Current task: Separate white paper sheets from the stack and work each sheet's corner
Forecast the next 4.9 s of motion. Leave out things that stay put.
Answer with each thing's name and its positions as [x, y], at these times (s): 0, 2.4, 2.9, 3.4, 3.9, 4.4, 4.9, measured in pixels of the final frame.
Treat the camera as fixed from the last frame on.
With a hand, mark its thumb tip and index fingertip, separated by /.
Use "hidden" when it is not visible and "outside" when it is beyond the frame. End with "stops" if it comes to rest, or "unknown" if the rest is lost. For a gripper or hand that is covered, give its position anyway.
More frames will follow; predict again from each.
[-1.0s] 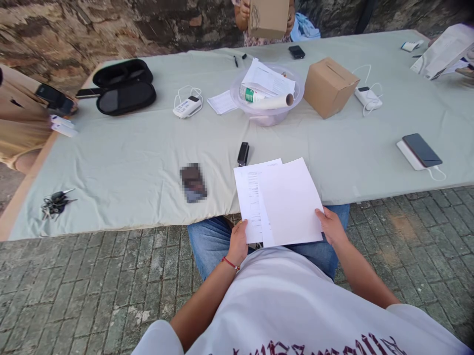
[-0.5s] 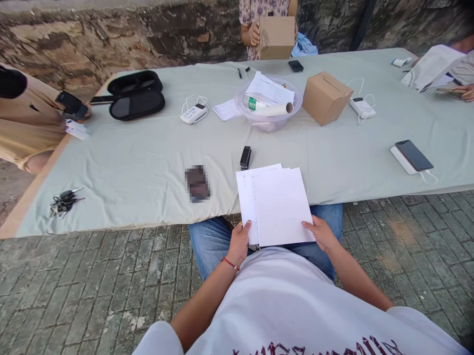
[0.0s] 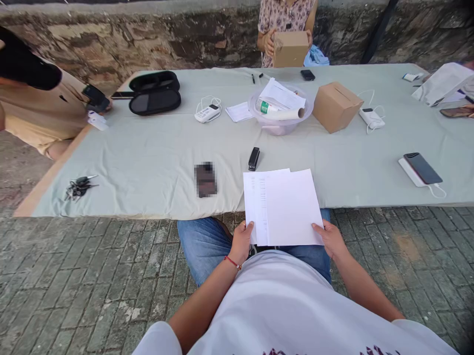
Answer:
stack of white paper sheets: [282, 208] [274, 204] [271, 206] [272, 205] stops
right hand: [312, 224]/[310, 220] [305, 209]/[305, 211] [312, 208]/[315, 207] [298, 216]/[299, 222] [321, 199]/[323, 195] [302, 209]/[303, 212] [304, 205]/[307, 208]

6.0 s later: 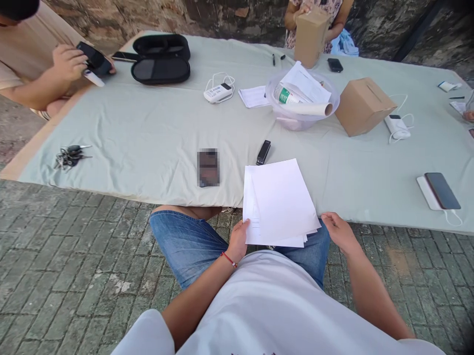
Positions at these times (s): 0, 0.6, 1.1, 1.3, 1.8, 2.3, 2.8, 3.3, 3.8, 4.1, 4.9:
stack of white paper sheets: [278, 203] [275, 205] [275, 205] [275, 207] [274, 207] [279, 214] [309, 199] [291, 197] [308, 179] [303, 182] [299, 171]
left hand: [252, 218]/[252, 219] [249, 216]/[254, 217] [258, 226]/[258, 222] [255, 222]/[258, 219] [264, 222]/[268, 220] [260, 210]/[264, 210] [275, 201]/[276, 196] [278, 186]/[281, 174] [283, 189]/[283, 180] [280, 190]/[281, 178] [276, 188]/[276, 185]
right hand: [322, 217]/[321, 216] [305, 225]/[303, 226] [305, 220]/[301, 220] [301, 224]/[296, 223] [302, 217]/[296, 217] [303, 229]/[298, 231] [313, 206]/[310, 196] [311, 185]/[303, 180] [314, 185]/[312, 176] [311, 189]/[307, 184] [307, 190]/[305, 181]

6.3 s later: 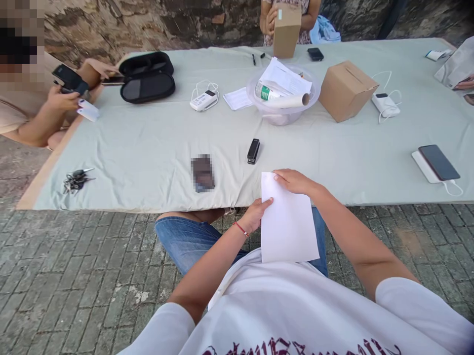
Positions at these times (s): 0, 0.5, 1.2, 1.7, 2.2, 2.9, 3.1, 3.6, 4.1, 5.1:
stack of white paper sheets: [287, 218] [287, 218] [279, 212] [278, 211] stops
left hand: [275, 198]/[278, 200] [272, 193]/[274, 198] [256, 177]/[252, 186] [253, 177]/[248, 186] stops
right hand: [276, 174]/[271, 172] [280, 174]/[278, 179] [290, 176]/[284, 175] [298, 174]/[290, 170] [303, 175]/[298, 170] [297, 180]/[294, 178] [297, 179]/[293, 176] [296, 176]/[295, 176] [297, 173]/[296, 174] [294, 172]/[288, 168]

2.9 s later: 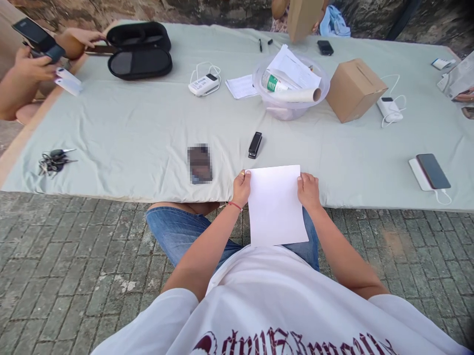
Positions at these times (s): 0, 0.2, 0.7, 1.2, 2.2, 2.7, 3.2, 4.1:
right hand: [299, 178]/[295, 176] [299, 178]/[294, 174] [298, 175]/[296, 175] [300, 171]/[297, 173] [296, 170]/[290, 166] [296, 170]/[294, 171] [297, 171]/[291, 166] [295, 172]/[288, 165]

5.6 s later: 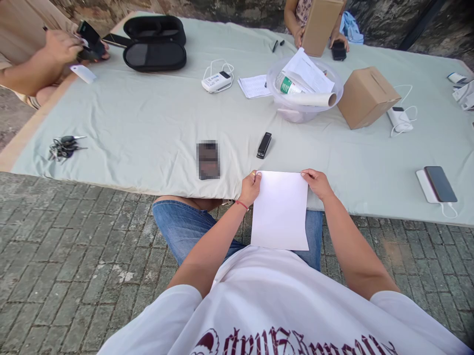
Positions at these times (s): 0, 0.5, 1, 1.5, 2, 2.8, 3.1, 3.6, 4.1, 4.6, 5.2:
stack of white paper sheets: [280, 210] [280, 210] [281, 209] [281, 210] [281, 210] [281, 207] [281, 207] [282, 208] [282, 207] [275, 192] [274, 189]
left hand: [261, 172]/[256, 182] [260, 172]/[256, 182] [259, 172]/[256, 181] [260, 172]/[257, 181] [261, 172]/[256, 181] [258, 171]/[258, 176] [259, 171]/[260, 169] [259, 171]/[260, 171] [261, 172]/[259, 177] [261, 160]/[259, 160] [262, 159]/[259, 158]
right hand: [302, 174]/[300, 176] [305, 173]/[304, 177] [305, 173]/[303, 177] [304, 174]/[301, 174] [305, 173]/[304, 175] [305, 173]/[303, 176] [306, 173]/[304, 176] [305, 173]/[303, 176] [305, 173]/[304, 176] [300, 162]/[300, 165] [293, 161]/[292, 163]

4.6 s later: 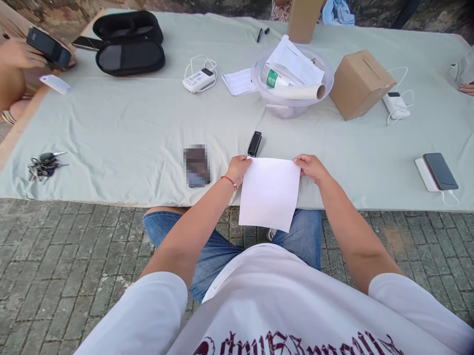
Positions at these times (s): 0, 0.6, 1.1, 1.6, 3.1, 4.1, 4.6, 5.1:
stack of white paper sheets: [270, 193] [268, 190] [266, 188] [267, 188] [258, 192] [257, 193] [262, 191] [262, 194]
right hand: [293, 161]/[293, 164] [285, 159]/[285, 162] [284, 157]/[283, 158] [287, 156]/[286, 158] [237, 135]/[240, 130] [238, 132]/[240, 129] [303, 204]/[297, 205] [279, 218]/[279, 209]

